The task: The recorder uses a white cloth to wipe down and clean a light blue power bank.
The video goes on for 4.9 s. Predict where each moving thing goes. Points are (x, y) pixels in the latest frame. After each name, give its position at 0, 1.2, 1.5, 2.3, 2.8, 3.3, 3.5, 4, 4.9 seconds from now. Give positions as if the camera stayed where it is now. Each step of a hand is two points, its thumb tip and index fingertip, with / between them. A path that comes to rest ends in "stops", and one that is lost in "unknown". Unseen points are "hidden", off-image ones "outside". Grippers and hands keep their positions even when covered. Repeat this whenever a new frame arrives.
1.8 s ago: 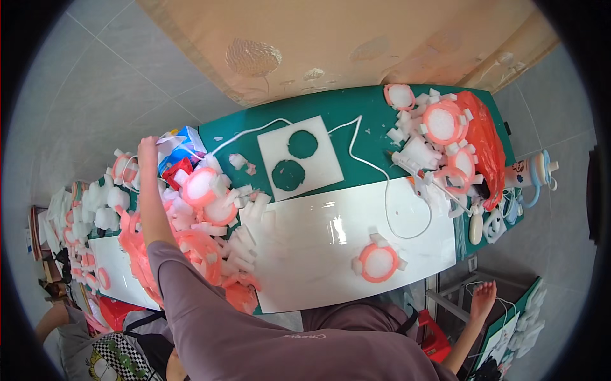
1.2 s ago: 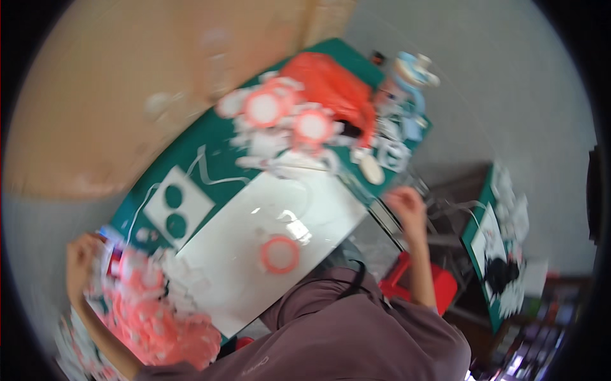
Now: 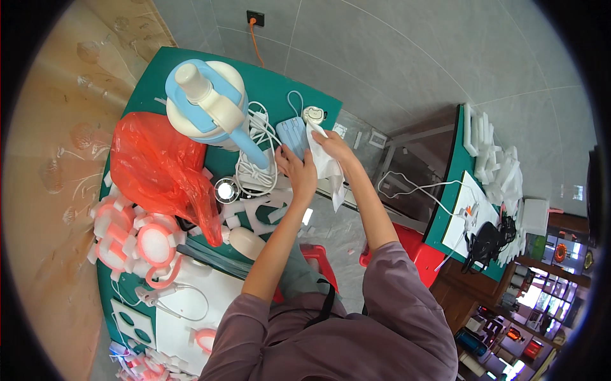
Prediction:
light blue power bank: (293, 137) (313, 261) outside outside outside outside outside stops
white cloth wipe: (327, 164) (354, 272) (277, 371) outside outside outside outside outside (267, 379)
left hand: (308, 151)/(282, 146) (318, 251)/(313, 225) (208, 365)/(230, 341) outside outside outside outside outside outside
right hand: (313, 132)/(311, 136) (352, 237)/(343, 233) (257, 354)/(249, 340) outside/(218, 377) outside outside outside outside (279, 378)/outside

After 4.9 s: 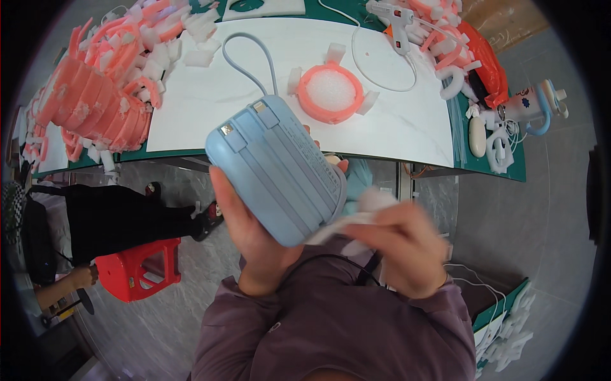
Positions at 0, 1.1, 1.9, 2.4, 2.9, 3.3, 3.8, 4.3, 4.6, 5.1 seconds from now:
light blue power bank: (276, 170) (284, 141) (292, 148) (285, 144) (289, 135) (291, 128) (295, 127) (298, 105) (300, 108) (293, 121)
white cloth wipe: (355, 215) (338, 200) (412, 233) (328, 189) (340, 202) (357, 187) (352, 176) (386, 161) (388, 157) (338, 183)
left hand: (205, 171)/(270, 115) (230, 136)/(279, 105) (212, 136)/(306, 89) (222, 143)/(287, 104) (236, 138)/(273, 95) (260, 134)/(272, 88) (233, 131)/(285, 84) (233, 78)/(287, 54) (234, 88)/(291, 56) (236, 107)/(291, 77)
right hand: (375, 244)/(359, 226) (341, 200)/(336, 176) (460, 182)/(458, 168) (341, 202)/(344, 191) (352, 185)/(353, 170) (371, 169)/(373, 152) (356, 170)/(362, 159) (396, 147)/(382, 130) (387, 157)/(399, 131) (356, 177)/(355, 162)

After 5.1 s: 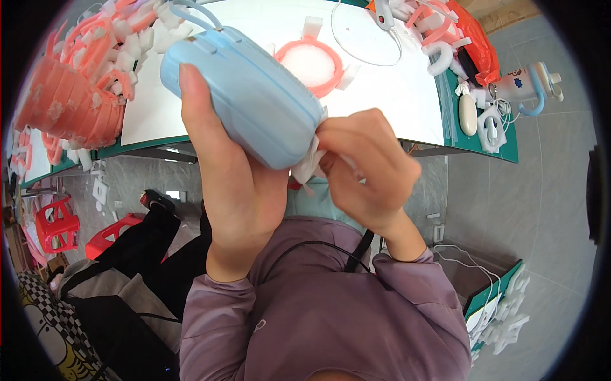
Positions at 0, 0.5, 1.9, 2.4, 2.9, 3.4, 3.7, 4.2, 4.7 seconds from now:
light blue power bank: (245, 95) (277, 100) (297, 76) (244, 51) (251, 71) (196, 98) (190, 95) (151, 81) (208, 41)
white cloth wipe: (309, 162) (310, 178) (318, 169) (309, 175) (316, 195) (381, 220) (393, 213) (409, 115) (251, 227)
left hand: (180, 86)/(242, 48) (264, 50)/(255, 43) (307, 33)/(272, 20) (193, 9)/outside (177, 19)/(230, 13) (91, 125)/(116, 42) (96, 79)/(85, 43) (93, 86)/(184, 1) (141, 36)/outside
right hand: (330, 155)/(326, 137) (327, 166)/(332, 155) (327, 146)/(327, 130) (327, 166)/(325, 155) (334, 158)/(328, 163) (393, 175)/(387, 168) (413, 147)/(405, 133) (392, 116)/(346, 93) (262, 192)/(242, 173)

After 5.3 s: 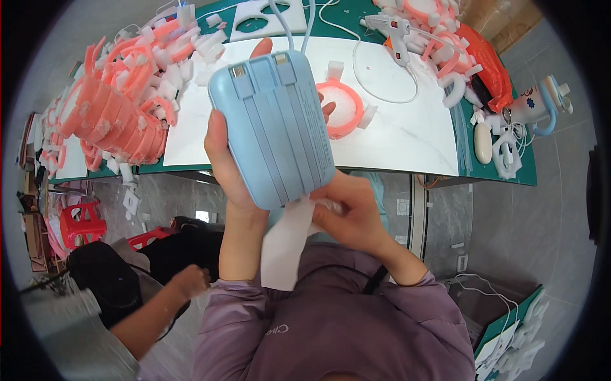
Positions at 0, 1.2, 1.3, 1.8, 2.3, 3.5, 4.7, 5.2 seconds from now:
light blue power bank: (273, 130) (308, 181) (310, 180) (312, 178) (319, 172) (287, 141) (301, 147) (308, 151)
white cloth wipe: (288, 240) (335, 192) (340, 209) (348, 223) (363, 222) (422, 245) (305, 194) (312, 180)
left hand: (198, 112)/(262, 53) (272, 196)/(312, 130) (274, 193)/(313, 141) (302, 228)/(324, 122) (323, 228)/(322, 121) (225, 134)/(295, 98) (249, 163)/(307, 122) (231, 165)/(300, 123)
right hand: (311, 213)/(305, 197) (366, 184)/(370, 166) (348, 190)/(361, 169) (328, 209)/(344, 165) (345, 206)/(356, 167) (398, 239)/(411, 219) (327, 205)/(326, 172) (344, 192)/(329, 166)

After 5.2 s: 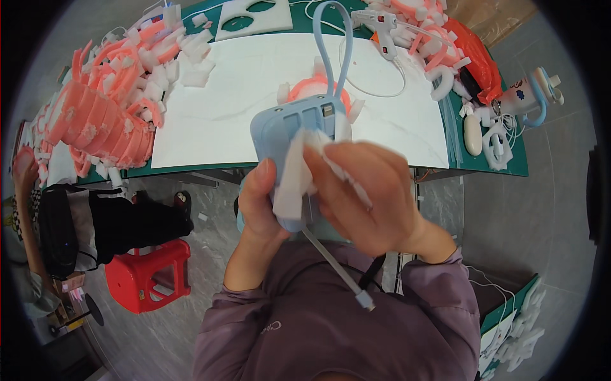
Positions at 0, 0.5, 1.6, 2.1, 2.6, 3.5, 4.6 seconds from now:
light blue power bank: (292, 148) (267, 142) (271, 136) (287, 138) (269, 135) (282, 134) (253, 126)
white cloth wipe: (296, 176) (293, 229) (301, 202) (368, 182) (340, 184) (329, 211) (320, 250)
left hand: (213, 165)/(283, 118) (197, 131)/(277, 91) (219, 123)/(271, 96) (229, 117)/(280, 96) (211, 123)/(259, 93) (273, 169)/(274, 103) (186, 130)/(243, 79)
right hand: (330, 187)/(313, 161) (316, 232)/(306, 217) (312, 209)/(303, 189) (365, 182)/(364, 174) (340, 193)/(329, 183) (327, 197)/(315, 193) (318, 252)/(313, 242)

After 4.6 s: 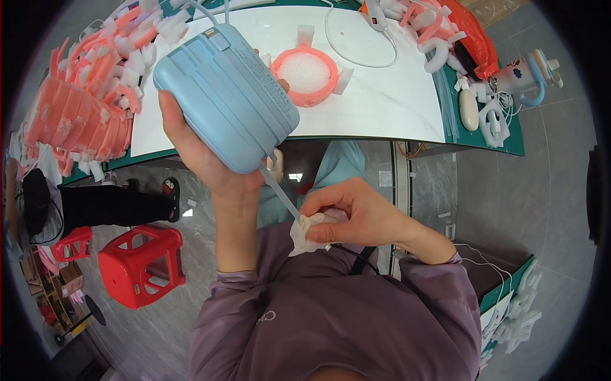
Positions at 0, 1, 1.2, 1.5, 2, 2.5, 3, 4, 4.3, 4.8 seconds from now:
light blue power bank: (227, 98) (243, 114) (242, 114) (233, 107) (262, 105) (262, 109) (275, 105) (270, 105) (272, 106) (269, 112)
white cloth wipe: (310, 233) (340, 206) (322, 212) (352, 151) (288, 153) (304, 170) (310, 192) (301, 154) (296, 185) (361, 202)
left hand: (153, 109)/(215, 47) (176, 108)/(255, 63) (171, 105)/(258, 59) (168, 97)/(247, 50) (212, 94)/(262, 71) (204, 104)/(255, 63) (218, 89)/(273, 61) (215, 94)/(266, 65) (204, 93)/(278, 58) (193, 93)/(289, 58)
right hand: (308, 236)/(303, 225) (330, 191)/(315, 194) (317, 197)/(297, 196) (366, 148)/(352, 120) (305, 181)/(291, 141) (312, 179)/(302, 165) (320, 195)/(313, 186) (319, 168)/(308, 149) (317, 190)/(304, 177) (374, 217)/(366, 211)

